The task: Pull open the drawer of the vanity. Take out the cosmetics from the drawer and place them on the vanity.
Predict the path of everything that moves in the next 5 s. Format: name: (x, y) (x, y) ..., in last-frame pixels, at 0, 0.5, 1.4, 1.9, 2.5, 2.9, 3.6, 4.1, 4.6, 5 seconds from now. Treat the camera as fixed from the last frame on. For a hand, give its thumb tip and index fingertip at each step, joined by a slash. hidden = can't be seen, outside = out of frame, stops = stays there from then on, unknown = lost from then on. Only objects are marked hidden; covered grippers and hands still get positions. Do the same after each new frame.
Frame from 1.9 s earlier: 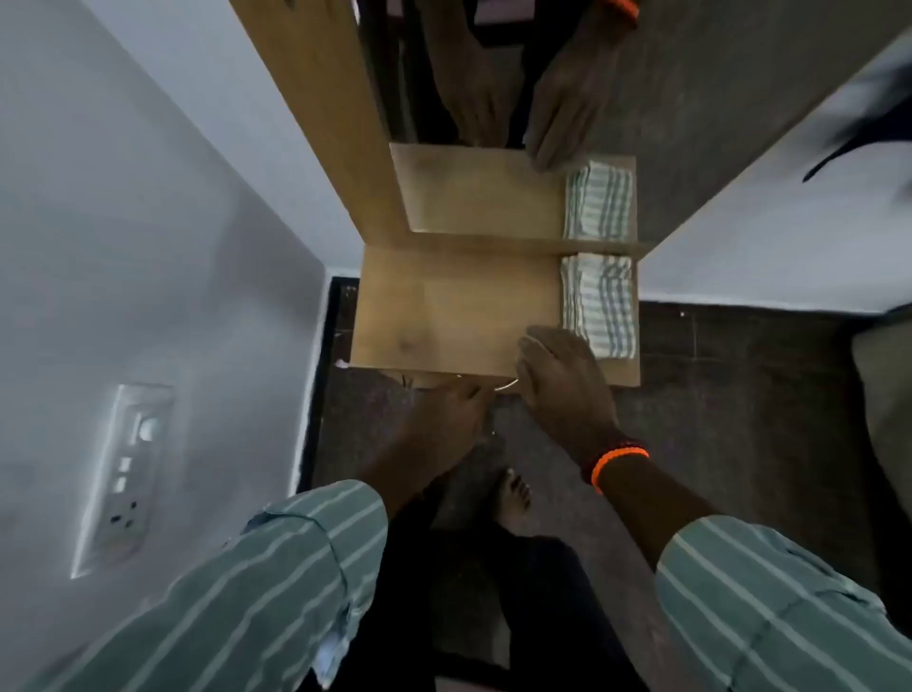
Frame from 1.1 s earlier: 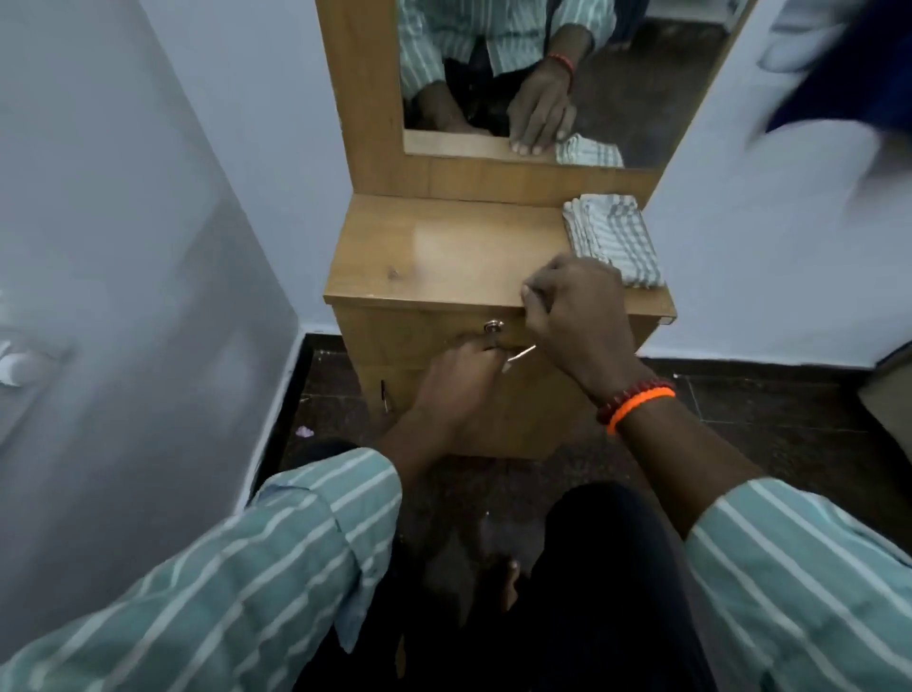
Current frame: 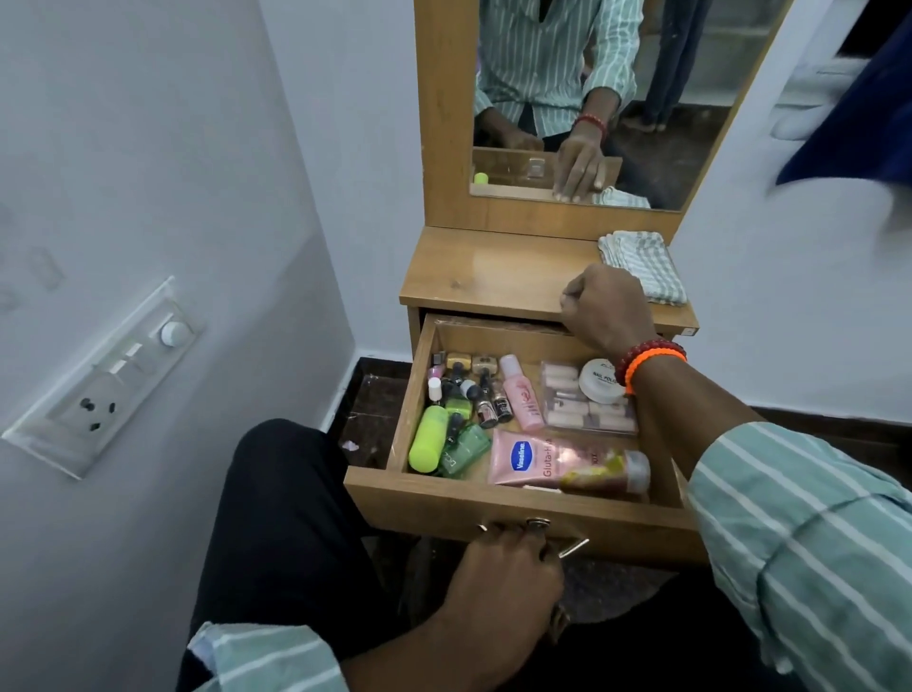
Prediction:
wooden drawer: (520, 442) (540, 443) stops
lime green bottle: (429, 438) (432, 438) (437, 420) (440, 410) (439, 259) (436, 195) (437, 202) (436, 192) stops
green glass bottle with black cap: (466, 449) (461, 461) (455, 470) (466, 443) (495, 272) (482, 199) (462, 206) stops
dark nail polish with white cap: (435, 390) (435, 390) (435, 390) (435, 390) (435, 390) (435, 390) (435, 390) (435, 390) (436, 371) (438, 353)
beige nail polish with dark cap: (484, 365) (484, 365) (484, 365) (484, 365) (484, 365) (484, 365) (484, 365) (484, 365) (488, 362) (507, 361)
left hand: (535, 607)/(524, 596) (434, 433)/(436, 414) (439, 431)/(445, 422) (420, 420)/(444, 399) (447, 251)/(451, 229) (441, 184)/(439, 167) (440, 192)/(441, 178) (440, 345)/(438, 340) (447, 366)/(433, 361) (448, 345)/(433, 340)
right hand: (571, 302)/(565, 312) (460, 464)/(450, 467) (447, 464)/(426, 454) (464, 454)/(464, 444) (509, 254)/(497, 255) (493, 177)/(484, 179) (472, 182)/(468, 183) (486, 298)/(483, 305) (503, 391)/(502, 377) (517, 338)/(514, 347)

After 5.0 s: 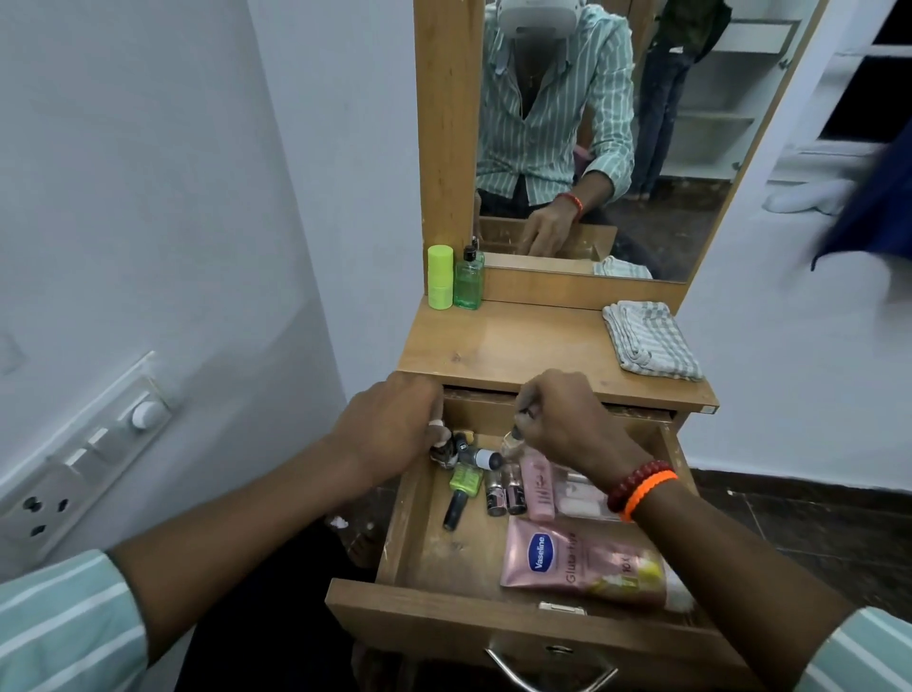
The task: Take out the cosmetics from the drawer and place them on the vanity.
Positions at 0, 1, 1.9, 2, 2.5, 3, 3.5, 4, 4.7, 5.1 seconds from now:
dark nail polish with white cap: (437, 432) (434, 298) (436, 285) stops
beige nail polish with dark cap: (513, 439) (457, 293) stops
small dark bottle with blue label: (446, 454) (446, 454) (449, 453) (450, 452) (450, 453) (449, 349) (436, 303) stops
yellow nail polish with black cap: (463, 439) (463, 439) (471, 438) (472, 431) (474, 392) (476, 347) (462, 303) stops
pink and red lip balm tube: (438, 430) (438, 430) (438, 430) (438, 430) (438, 430) (438, 430) (438, 430) (438, 430) (437, 444) (437, 451)
left hand: (449, 425)/(433, 420) (448, 277)/(437, 267) (447, 430)/(447, 421) (441, 425)/(445, 417) (454, 438)/(446, 428) (448, 325)/(441, 324) (438, 286)/(430, 278) (436, 295)/(423, 287) (471, 474)/(474, 459) (467, 481)/(467, 472)
right hand: (523, 415)/(520, 425) (462, 262)/(468, 265) (469, 454)/(475, 445) (460, 453)/(466, 437) (477, 419)/(485, 438) (486, 314)/(481, 325) (472, 270)/(469, 277) (464, 275)/(468, 267) (491, 461)/(487, 437) (495, 456)/(503, 465)

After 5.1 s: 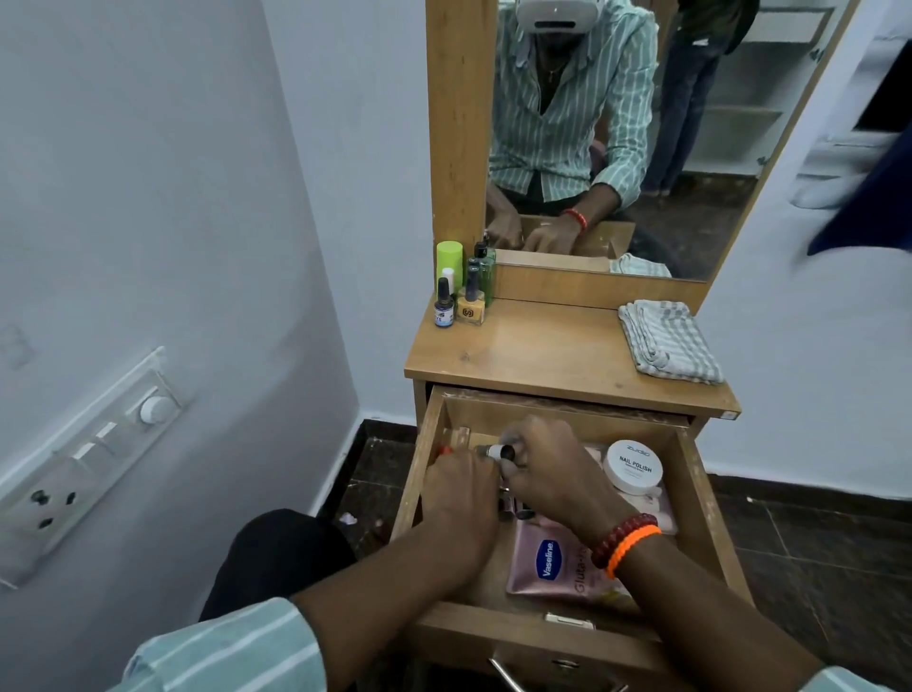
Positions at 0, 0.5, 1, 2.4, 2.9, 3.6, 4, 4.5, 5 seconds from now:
pink and red lip balm tube: (445, 452) (443, 392) (441, 319) (444, 301) stops
small clear bottle with black cap: (499, 452) (508, 420) (474, 313) (463, 311) (463, 311) (463, 311) hidden hidden hidden
slim peach lip gloss with black cap: (460, 438) (460, 438) (460, 438) hidden hidden (431, 328) (440, 331) (441, 325) (442, 318)
green nail polish with black cap: (472, 491) (472, 491) (472, 491) (476, 487) (471, 486) (482, 340) (466, 326) stops
left hand: (475, 484)/(474, 474) (470, 437)/(463, 429) (445, 292)/(448, 274) (474, 430)/(478, 431) (483, 422)/(480, 418) (437, 310)/(445, 297) (436, 317)/(449, 307) (436, 317)/(446, 309) (485, 416)/(484, 411)
right hand: (504, 459)/(512, 468) (511, 415)/(508, 418) (481, 298)/(485, 296) (463, 509)/(481, 489) (475, 493)/(486, 480) (479, 317)/(488, 306) (459, 305)/(468, 297) (463, 306)/(472, 299) (520, 423)/(515, 419)

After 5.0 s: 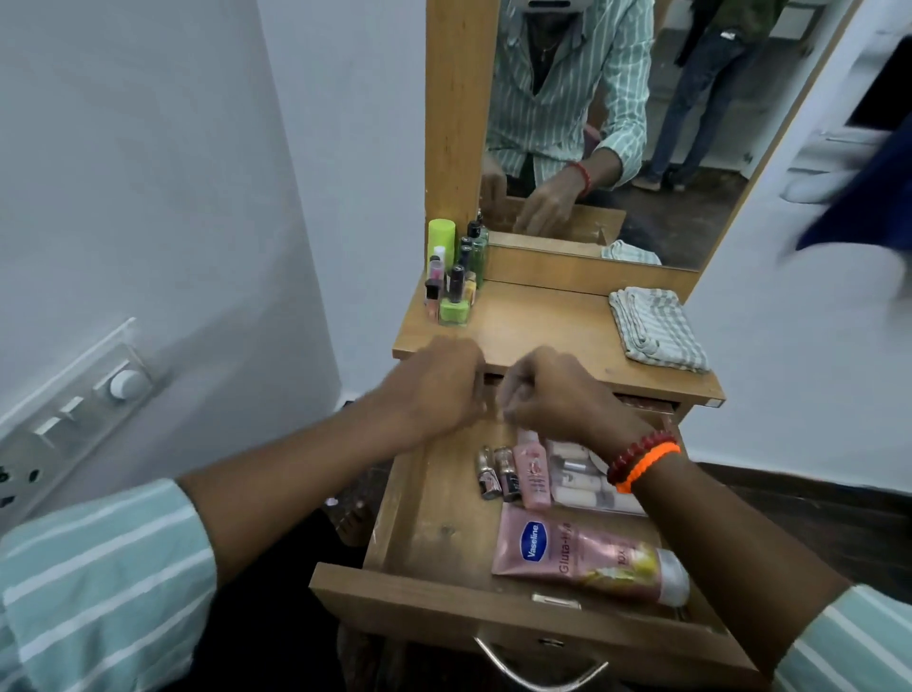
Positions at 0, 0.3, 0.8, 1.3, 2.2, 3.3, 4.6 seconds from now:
glitter nail polish with patterned cap: (487, 474) (482, 486) (474, 507) (467, 401) (428, 312) stops
glitter nail polish with patterned cap: (509, 475) (509, 475) (508, 439) (508, 399) (448, 313) stops
pink bottle with pale cap: (532, 469) (532, 469) (532, 469) (532, 469) (532, 469) (539, 474) (504, 256)
left hand: (475, 399)/(473, 395) (498, 477)/(480, 472) (502, 450)/(486, 469) (471, 388)/(462, 380) (433, 309)/(431, 276) (542, 418)/(529, 417) (517, 203)/(516, 198)
right hand: (509, 407)/(504, 403) (514, 501)/(526, 459) (492, 479)/(504, 473) (504, 389)/(507, 377) (452, 304)/(447, 294) (547, 492)/(561, 473) (508, 282)/(512, 272)

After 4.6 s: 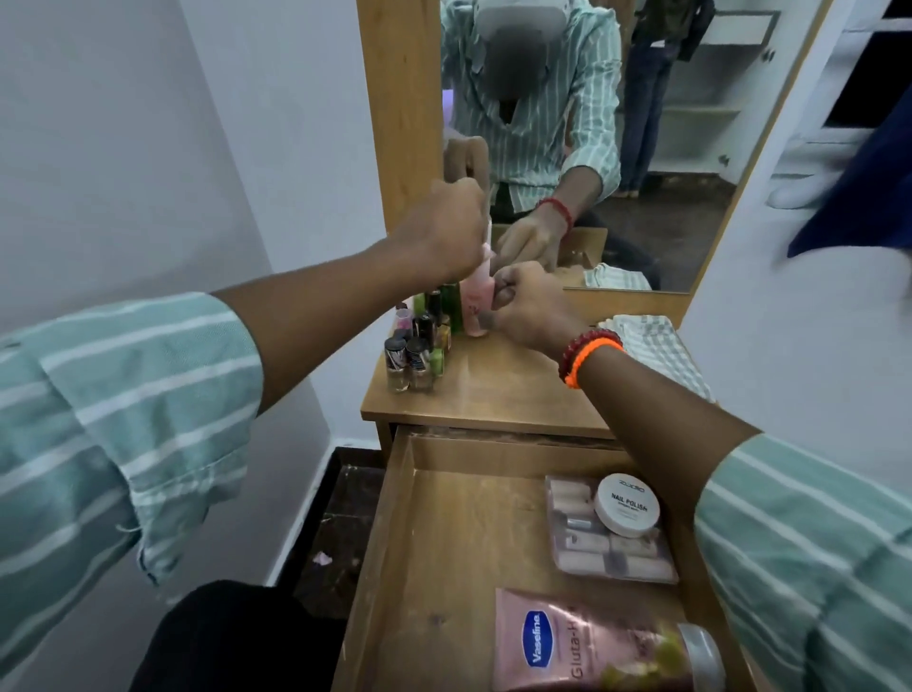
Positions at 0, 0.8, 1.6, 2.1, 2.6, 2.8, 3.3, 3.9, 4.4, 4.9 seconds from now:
pink bottle with pale cap: (477, 295) (478, 319) (478, 294) stops
pink Vaseline tube: (603, 646) (603, 646) (590, 642) (564, 308) (531, 267) stops
clear case of pink nails: (607, 537) (607, 537) (607, 537) (607, 537) (607, 537) (607, 537) (607, 537) (586, 538) (576, 542) (569, 553)
round white jar: (627, 505) (627, 505) (627, 505) (627, 505) (627, 505) (627, 505) (627, 505) (608, 503) (597, 503) (591, 515)
left hand: (485, 240)/(483, 233) (488, 260)/(487, 245) (511, 600)/(494, 570) (532, 208)/(543, 217) (533, 173)/(541, 170) (526, 180)/(532, 176) (588, 390)/(572, 400) (566, 522)/(528, 511) (532, 513)/(520, 516) (533, 529)/(518, 517)
right hand: (486, 321)/(489, 310) (549, 381)/(559, 357) (645, 659)/(626, 612) (533, 388)/(564, 348) (496, 310)/(529, 289) (495, 311)/(528, 287) (627, 395)/(631, 399) (631, 507)/(628, 524) (612, 506)/(622, 505) (597, 524)/(618, 507)

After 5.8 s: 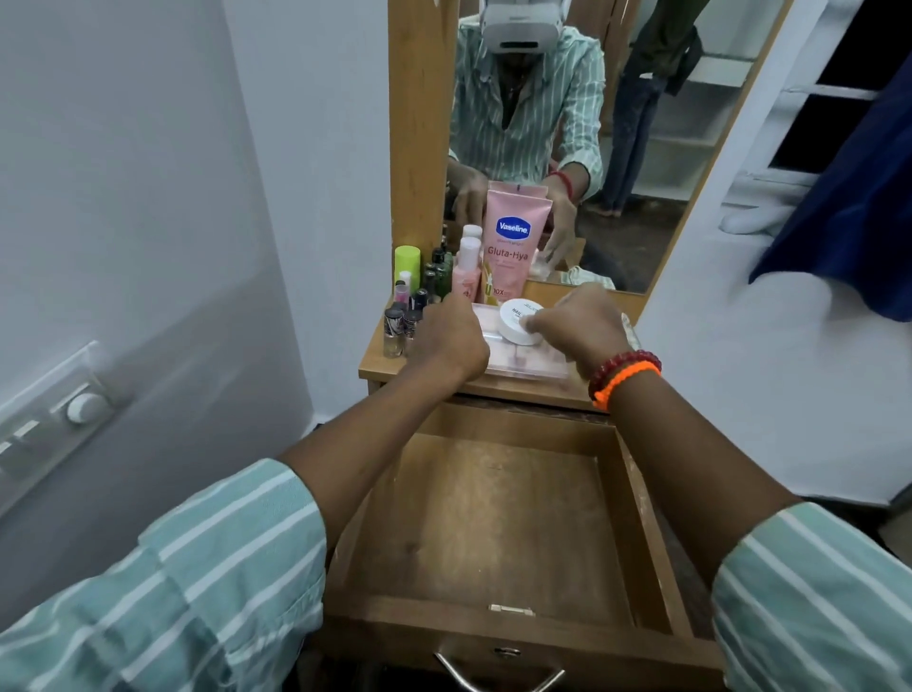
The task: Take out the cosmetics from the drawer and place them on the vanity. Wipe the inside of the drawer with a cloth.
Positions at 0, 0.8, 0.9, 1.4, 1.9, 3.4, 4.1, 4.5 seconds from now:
folded checked cloth: (628, 334) (628, 334) (614, 335) (661, 369) (665, 530) (560, 426) (492, 416) (459, 416)
left hand: (469, 346)/(470, 326) (594, 357)/(598, 347) (614, 369)/(619, 352) (644, 388)/(648, 381) (651, 592)/(646, 589) (399, 484)/(387, 450) (376, 511)/(360, 450) (371, 493)/(350, 461)
right hand: (517, 319)/(545, 317) (638, 327)/(637, 323) (640, 349)/(645, 346) (680, 389)/(678, 397) (683, 551)/(684, 483) (578, 442)/(577, 424) (515, 444)/(516, 417) (490, 434)/(483, 411)

